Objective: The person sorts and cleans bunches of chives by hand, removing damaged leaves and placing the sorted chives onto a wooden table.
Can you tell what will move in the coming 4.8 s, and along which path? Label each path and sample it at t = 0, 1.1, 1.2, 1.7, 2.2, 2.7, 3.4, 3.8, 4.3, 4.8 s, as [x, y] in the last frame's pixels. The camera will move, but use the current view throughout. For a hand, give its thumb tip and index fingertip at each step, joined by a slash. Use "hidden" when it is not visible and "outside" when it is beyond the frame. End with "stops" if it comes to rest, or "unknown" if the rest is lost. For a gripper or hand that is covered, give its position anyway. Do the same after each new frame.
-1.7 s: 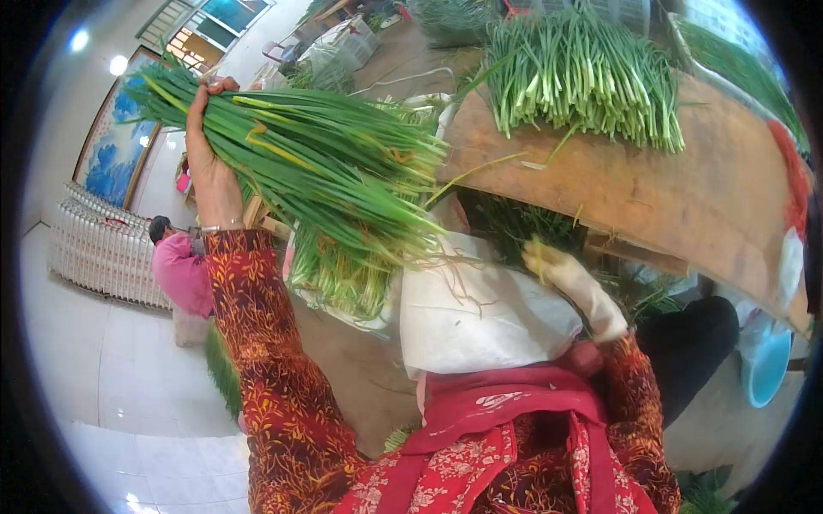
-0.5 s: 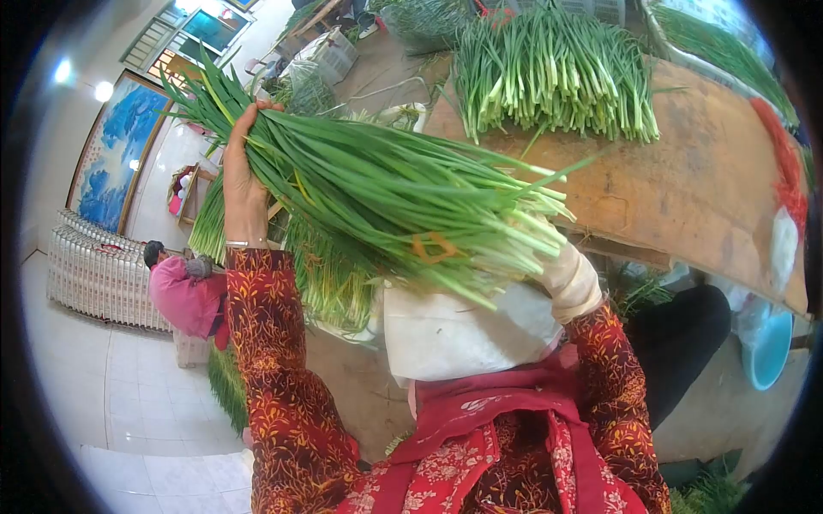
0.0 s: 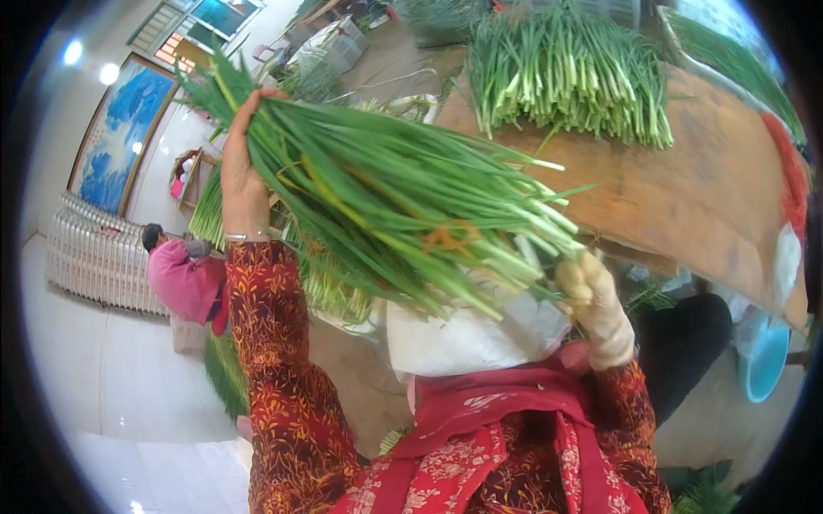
bunch of green chives: [375, 186] [326, 178] [325, 177] [329, 179] [320, 174] [317, 188] [337, 187] [353, 185] [347, 188] [356, 201]
left hand: [257, 93]/[265, 93] [232, 105]/[246, 100] [232, 98]/[247, 94] [210, 113]/[219, 109] [193, 113]/[202, 105] [181, 127]/[187, 123] [201, 126]/[211, 120] [212, 118]/[225, 113] [208, 113]/[217, 111] [208, 115]/[215, 113]
right hand: [597, 259]/[579, 271] [464, 195]/[457, 171] [426, 202]/[430, 178] [562, 238]/[553, 250] [507, 184]/[509, 150] [537, 243]/[530, 247] [525, 193]/[451, 188] [493, 196]/[469, 178] [481, 253]/[456, 208] [520, 261]/[492, 255]

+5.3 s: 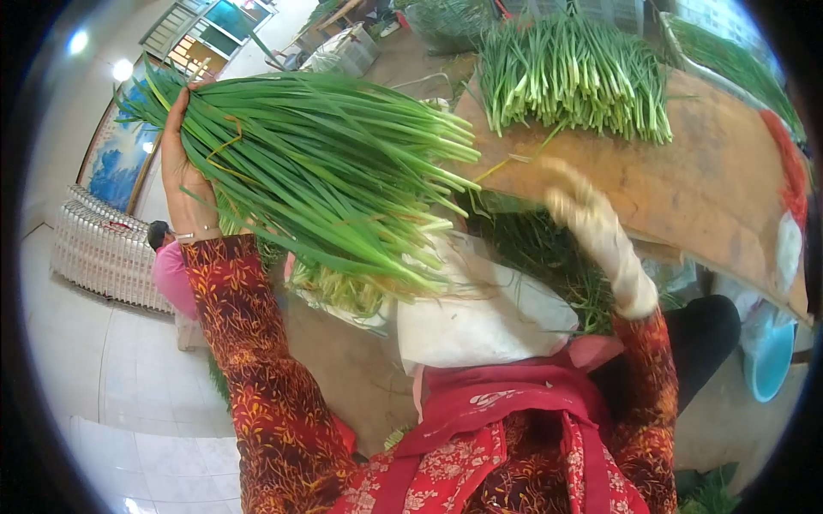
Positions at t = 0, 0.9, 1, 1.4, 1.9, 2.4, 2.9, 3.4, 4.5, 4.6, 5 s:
bunch of green chives: [315, 161] [307, 161] [307, 159] [337, 154] [334, 155] [324, 164] [335, 166] [334, 172] [316, 189] [314, 190] [335, 189]
left hand: [190, 93]/[200, 86] [191, 107]/[201, 102] [192, 106]/[202, 100] [193, 96]/[209, 84] [191, 113]/[207, 99] [184, 107]/[202, 93] [201, 102]/[214, 92] [196, 112]/[219, 90] [182, 129]/[193, 124] [179, 128]/[191, 123] [188, 118]/[203, 109]
right hand: [548, 200]/[545, 167] [581, 254]/[568, 265] [568, 260]/[556, 267] [453, 236]/[409, 249] [554, 268]/[550, 292] [486, 192]/[468, 209] [479, 224]/[476, 205] [475, 244]/[463, 253] [541, 269]/[538, 283] [566, 305]/[573, 291] [484, 199]/[460, 176]

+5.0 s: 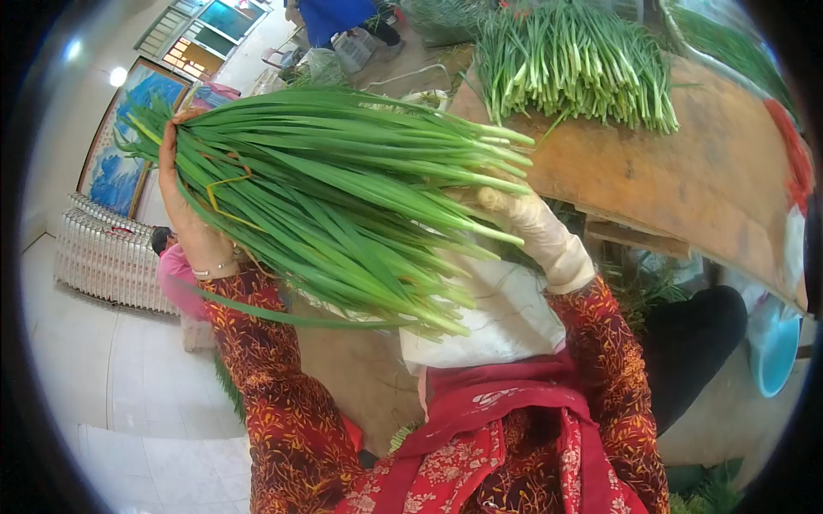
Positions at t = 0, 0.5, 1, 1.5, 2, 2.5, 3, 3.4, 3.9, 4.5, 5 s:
bunch of green chives: [328, 190] [355, 195] [321, 186] [342, 185] [345, 186] [325, 168] [319, 159] [322, 162] [324, 166] [323, 168] [331, 170]
left hand: [173, 127]/[188, 116] [208, 119]/[222, 106] [182, 126]/[202, 104] [187, 117]/[209, 100] [202, 109]/[217, 101] [193, 109]/[212, 93] [183, 78]/[202, 74] [187, 90]/[201, 92] [192, 100]/[204, 102] [196, 118]/[210, 119] [211, 100]/[225, 102]
right hand: [484, 196]/[458, 171] [535, 233]/[518, 236] [511, 219]/[506, 195] [483, 194]/[460, 174] [472, 192]/[462, 201] [546, 285]/[550, 257] [469, 210]/[447, 209] [514, 226]/[504, 226] [491, 219]/[491, 215] [560, 254]/[558, 263] [454, 177]/[455, 151]

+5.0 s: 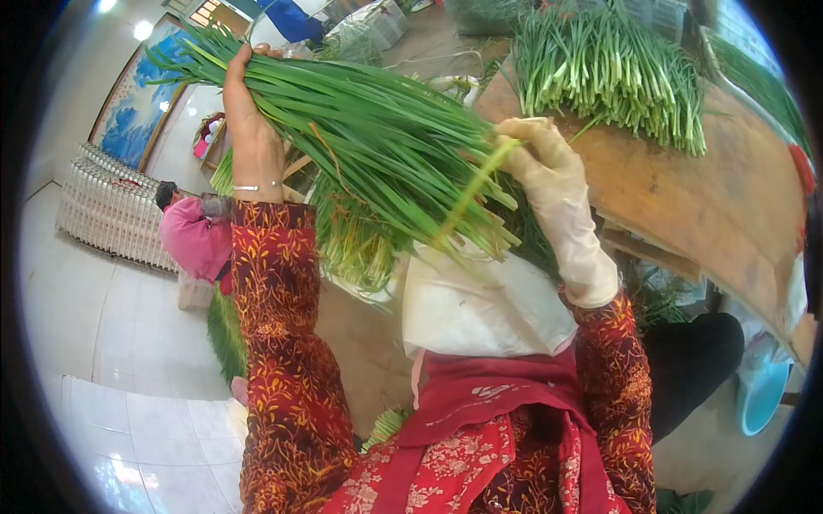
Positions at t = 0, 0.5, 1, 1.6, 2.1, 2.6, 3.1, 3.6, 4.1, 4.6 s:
bunch of green chives: [363, 135] [365, 144] [380, 119] [372, 125] [382, 130] [378, 139] [372, 134] [399, 146] [383, 151] [378, 133]
left hand: [247, 46]/[262, 51] [252, 58]/[267, 60] [264, 22]/[275, 26] [251, 44]/[261, 45] [255, 43]/[268, 45] [256, 49]/[264, 52] [253, 51]/[263, 52] [285, 44]/[295, 47] [243, 71]/[257, 72] [252, 53]/[266, 51]
right hand: [493, 158]/[496, 133] [566, 267]/[560, 261] [482, 220]/[480, 204] [555, 273]/[557, 267] [499, 203]/[484, 199] [524, 200]/[528, 184] [496, 199]/[494, 186] [531, 202]/[527, 198] [541, 234]/[529, 217] [559, 228]/[552, 219]

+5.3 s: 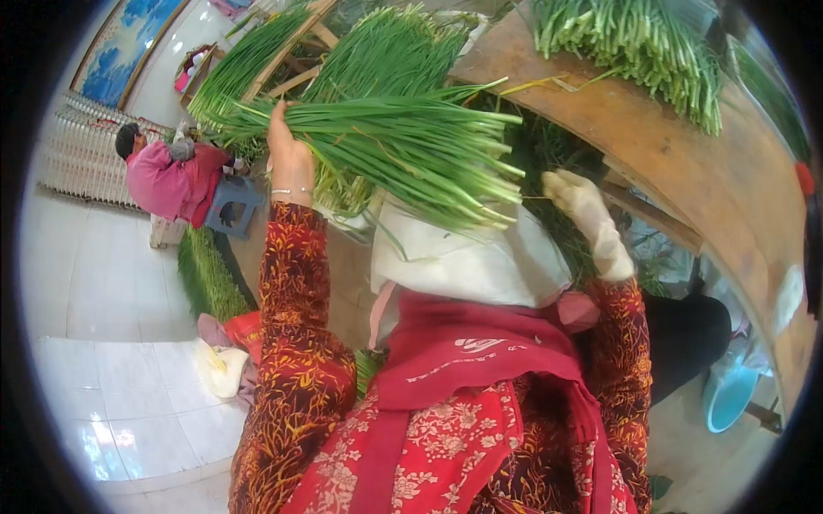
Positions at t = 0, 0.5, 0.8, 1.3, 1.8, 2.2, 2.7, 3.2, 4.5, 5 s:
bunch of green chives: [386, 148] [367, 153] [356, 161] [386, 166] [382, 172] [361, 162] [353, 122] [403, 80] [545, 152] [402, 188]
left hand: [278, 98]/[289, 98] [280, 128]/[287, 126] [276, 132]/[287, 129] [279, 145]/[293, 139] [283, 149]/[294, 144] [274, 139]/[284, 138] [301, 68]/[298, 69] [376, 1]/outside outside [282, 138]/[292, 119]
right hand: [554, 176]/[550, 181] [416, 169]/[420, 154] [416, 143]/[414, 147] [629, 269]/[632, 270] [511, 212]/[519, 210] [479, 210]/[481, 159] [396, 226]/[409, 208] [514, 198]/[559, 101] [606, 96]/[569, 90] [545, 174]/[539, 154]

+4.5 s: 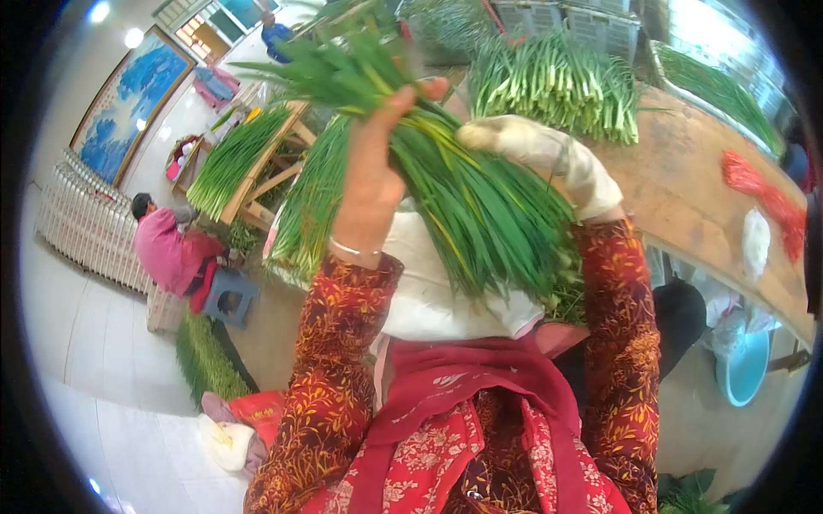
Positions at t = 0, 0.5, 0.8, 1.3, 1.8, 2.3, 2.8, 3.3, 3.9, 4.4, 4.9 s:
bunch of green chives: [457, 186] [380, 248] [374, 250] [359, 246] [378, 254] [382, 267] [362, 251] [369, 262] [359, 257] [380, 264] [383, 257]
handful of yellowed chive leaves: hidden [386, 216] [374, 228] [367, 212] [485, 181] [576, 245] [398, 237] [427, 218] [388, 252] [489, 222] [531, 228]
left hand: [410, 97]/[404, 68] [288, 213]/[293, 200] [289, 219]/[297, 211] [284, 219]/[300, 202] [292, 214]/[301, 210] [301, 232]/[307, 224] [297, 218]/[304, 208] [285, 226]/[302, 214] [286, 223]/[302, 215] [294, 227]/[304, 220] [294, 222]/[302, 224]
right hand: [478, 140]/[470, 146] [479, 213]/[474, 200] [435, 296]/[423, 275] [416, 228]/[418, 217] [475, 191]/[466, 201] [607, 231]/[596, 233] [389, 250]/[391, 249] [420, 219]/[420, 219] [396, 265]/[399, 250] [481, 214]/[474, 220] [558, 204]/[540, 206]

